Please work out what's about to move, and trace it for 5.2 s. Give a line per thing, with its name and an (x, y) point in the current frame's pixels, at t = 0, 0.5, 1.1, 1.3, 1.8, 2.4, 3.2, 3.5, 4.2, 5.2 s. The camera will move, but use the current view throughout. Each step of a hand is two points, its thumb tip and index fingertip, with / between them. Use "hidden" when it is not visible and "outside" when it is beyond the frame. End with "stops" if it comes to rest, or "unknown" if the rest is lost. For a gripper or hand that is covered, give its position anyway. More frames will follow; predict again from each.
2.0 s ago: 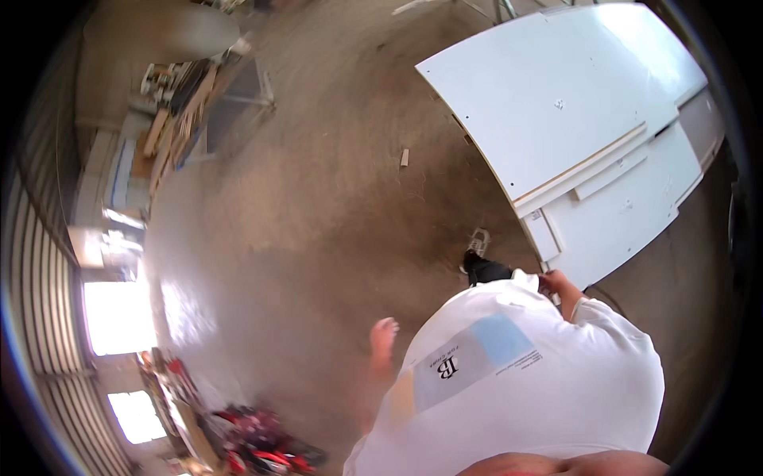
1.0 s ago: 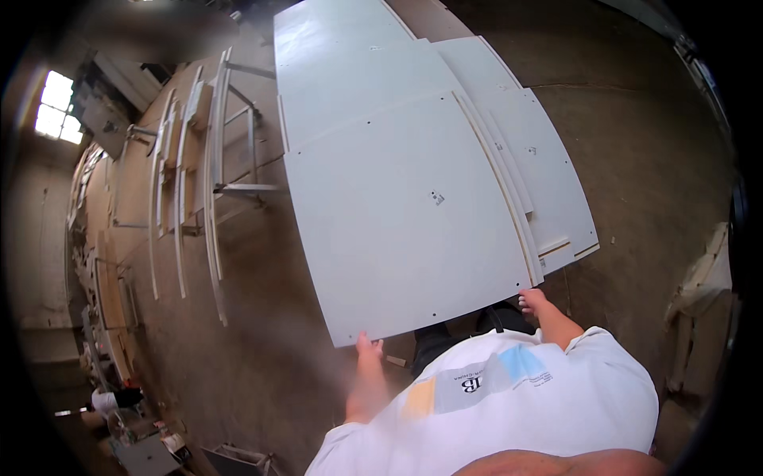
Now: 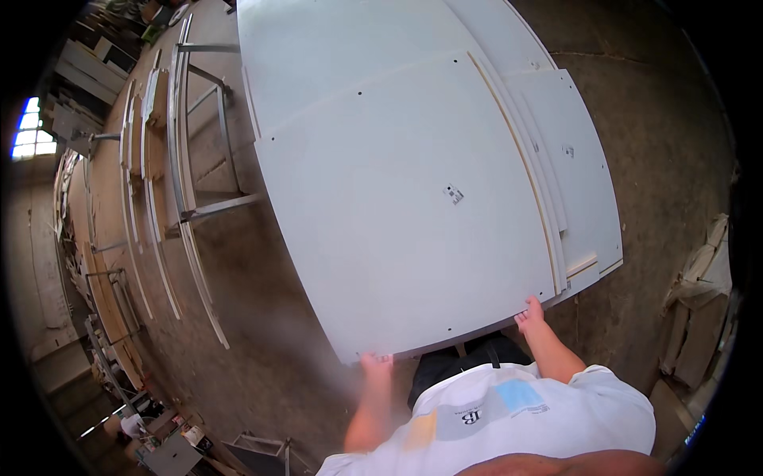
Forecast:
large white square panel: (405, 205) (379, 108) (340, 2) stops
short white grooved board: (544, 167) (544, 167) (544, 167) (544, 167) (541, 168) (508, 212) (412, 184) (412, 181) (385, 110) (348, 45)
left hand: (371, 349)/(375, 344) (335, 259)/(339, 255) (378, 198)/(365, 176) (382, 201)/(370, 178) (389, 229)/(382, 213) (467, 330)/(463, 316) (433, 252)/(436, 255) (432, 254)/(435, 259) (402, 166)/(406, 171) (345, 80)/(354, 81)
right hand: (526, 298)/(522, 301) (502, 193)/(501, 196) (446, 188)/(452, 159) (459, 257)/(463, 226) (543, 209)/(569, 201) (522, 263)/(523, 263) (452, 248)/(450, 260) (452, 249)/(449, 261) (423, 162)/(420, 174) (441, 199)/(454, 222)

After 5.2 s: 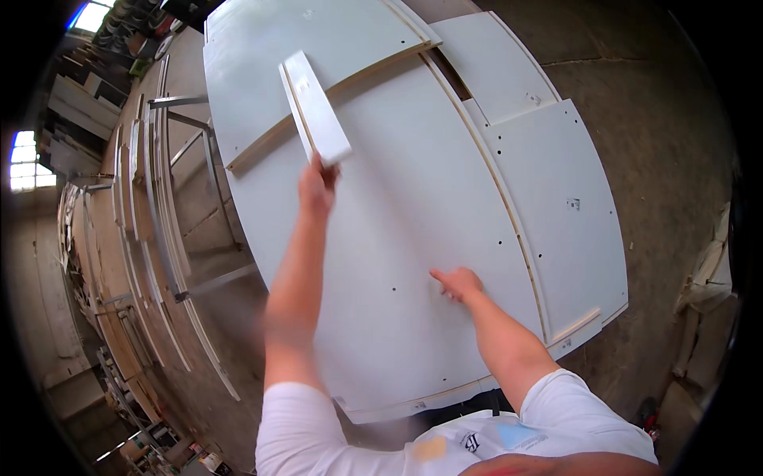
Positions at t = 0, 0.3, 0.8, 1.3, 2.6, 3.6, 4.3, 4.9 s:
short white grooved board: (315, 109) (277, 26) stops
short white grooved board: (411, 405) (411, 405) (411, 405) (411, 404) (442, 365) (528, 353) (584, 232) (564, 147)
short white grooved board: (566, 339) (566, 339) (566, 339) (542, 352) (478, 368) (540, 354) (592, 229) (571, 141)
left hand: (316, 153)/(327, 152) (366, 137)/(368, 131) (377, 397)/(378, 394) (365, 400)/(345, 410) (419, 406)/(428, 398) (516, 405)/(513, 396) (594, 296)/(587, 292) (615, 215)/(602, 211)
right hand: (433, 274)/(447, 295) (432, 273)/(448, 291) (440, 265)/(447, 276) (512, 365)/(520, 371) (473, 393)/(478, 383) (627, 356)/(622, 356) (677, 286)/(674, 292) (669, 146)/(667, 148)

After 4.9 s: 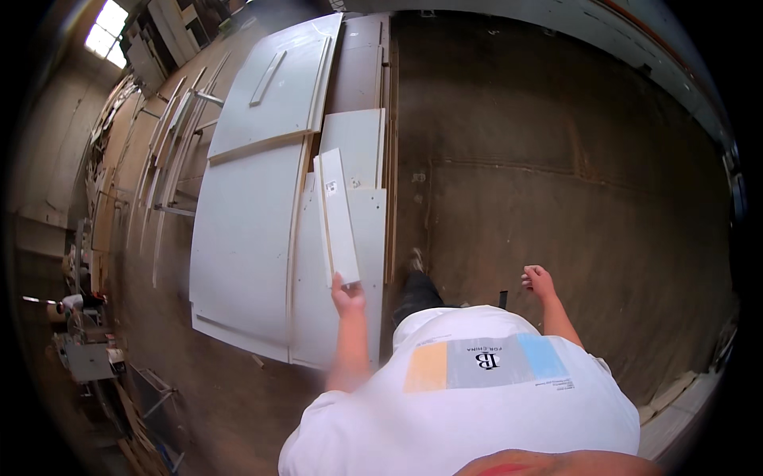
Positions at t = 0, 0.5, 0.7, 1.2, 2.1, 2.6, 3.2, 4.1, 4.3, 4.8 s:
short white grooved board: (334, 218) (315, 154) (287, 119) hidden hidden (278, 83) (278, 83) (278, 83) hidden hidden
short white grooved board: (339, 215) (316, 145) (289, 112) hidden hidden (267, 76) stops
white panel with notched corner: (340, 262) (340, 262) (340, 262) (340, 262) (339, 265) (342, 222) (312, 132) (298, 71) stops
left hand: (336, 275)/(338, 271) (309, 164)/(311, 167) (275, 123)/(275, 128) (389, 188)/(389, 189) (375, 328)/(372, 335) (370, 357)/(383, 364) (335, 258)/(345, 258) (339, 152)/(335, 158) (380, 181)/(376, 190) (403, 180)/(405, 187)
right hand: (527, 270)/(526, 272) (519, 248)/(519, 251) (500, 190)/(501, 194) (453, 160)/(458, 164) (395, 195)/(407, 198) (392, 141)/(403, 145) (371, 71)/(373, 80) (328, 96)/(336, 101) (335, 92)/(344, 98) (329, 77)/(336, 82)

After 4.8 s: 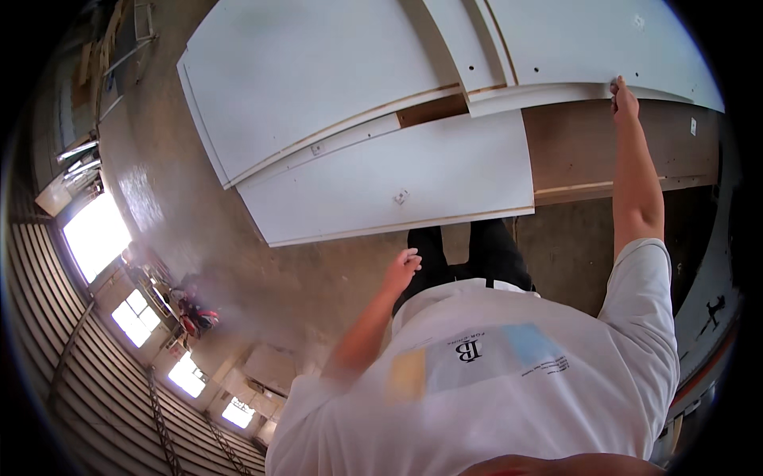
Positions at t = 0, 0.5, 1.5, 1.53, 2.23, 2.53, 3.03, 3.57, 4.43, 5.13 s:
white panel with notched corner: (614, 30) (593, 22) (593, 22) (593, 22) (593, 22) (593, 22) (593, 22) (593, 22) hidden hidden
long white grooved panel: (393, 184) (375, 190) (385, 208) (389, 207) (468, 217) (509, 145) (533, 35) (611, 5) stops
long narrow white strip: (328, 145) (328, 145) (328, 145) (328, 145) hidden hidden hidden (318, 146) (392, 219) (600, 288)
left hand: (418, 258)/(417, 252) (395, 247)/(396, 241) (296, 235)/(288, 234) (294, 237)/(285, 237) (295, 234)/(304, 235) (295, 207)/(307, 199) (376, 80)/(381, 76) (377, 145)/(364, 126) (446, 259)/(455, 244) (561, 267)/(585, 253)
right hand: (618, 77)/(609, 88) (532, 193)/(545, 192) (485, 223)/(478, 232) (492, 225)/(484, 234) (585, 250)/(571, 256) (637, 191)/(620, 182) (588, 148)/(571, 142) (535, 256)/(533, 258) (482, 283)/(477, 272) (635, 360)/(633, 350)

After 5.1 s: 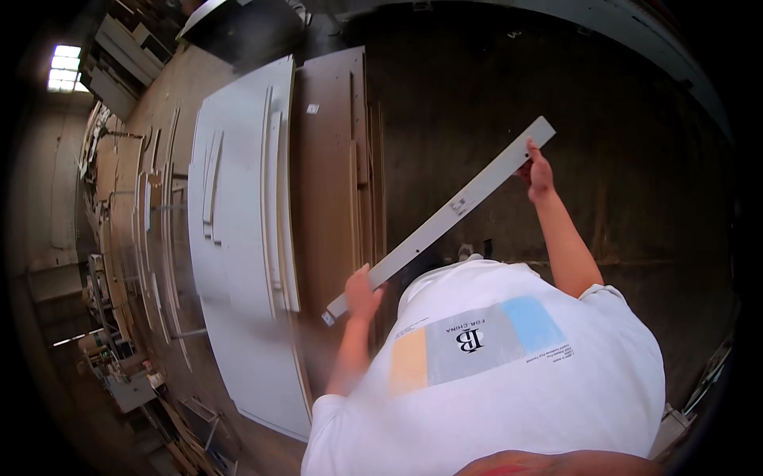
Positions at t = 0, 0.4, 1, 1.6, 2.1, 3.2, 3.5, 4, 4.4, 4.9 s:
long narrow white strip: (444, 219) (483, 129) (381, 0) (275, 56) (188, 57) (145, 121) (137, 145) (138, 198) (145, 217) (150, 212)
left hand: (383, 283)/(367, 264) (385, 195)/(381, 182) (378, 51)/(369, 55) (328, 46)/(328, 55) (244, 18)/(241, 26) (177, 89)/(178, 94) (188, 113)/(191, 117) (176, 121)/(181, 122) (182, 116)/(187, 116) (184, 115)/(189, 115)
right hand: (529, 141)/(517, 148) (563, 79)/(553, 84) outside outside outside/(251, 1) (174, 81)/(170, 82) (160, 110)/(158, 110) (150, 167)/(147, 169) (153, 190)/(153, 193) (155, 174)/(158, 177)

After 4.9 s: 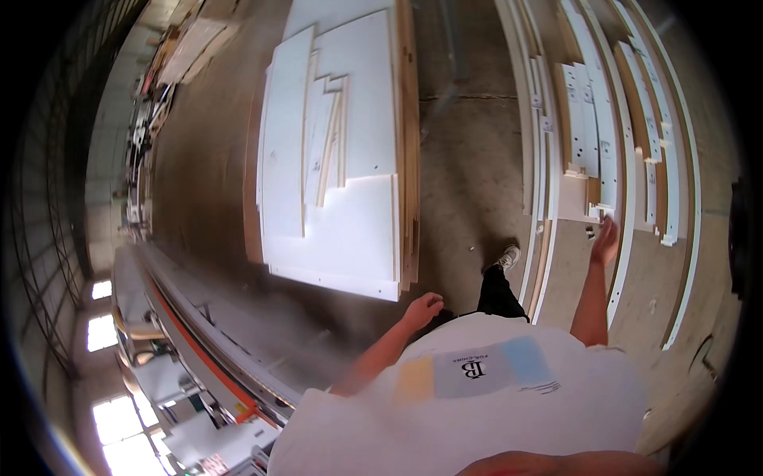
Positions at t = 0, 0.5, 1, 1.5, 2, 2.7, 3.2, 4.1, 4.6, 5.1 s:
short white grooved board: (327, 149) (327, 149) (327, 149) (336, 146) (328, 167) (244, 260) (246, 367) (248, 383) (240, 377) (257, 381)
short white grooved board: (322, 148) (322, 148) (322, 148) (333, 143) (324, 165) (239, 251) (241, 363) (226, 356) (231, 367) (224, 340)
left hand: (442, 304)/(440, 300) (387, 332)/(390, 330) (372, 364)/(373, 362) (342, 349)/(347, 348) (339, 342)/(343, 341) (273, 297)/(271, 292) (252, 356)/(253, 345) (256, 376)/(258, 371) (250, 369)/(252, 363) (275, 381)/(276, 377)
right hand: (608, 221)/(606, 216) (472, 254)/(475, 254) (336, 211)/(343, 212) (361, 178)/(366, 180) (361, 208)/(364, 205) (299, 274)/(298, 262) (268, 343)/(267, 334) (230, 346)/(227, 340) (236, 349)/(234, 343) (227, 331)/(228, 326)

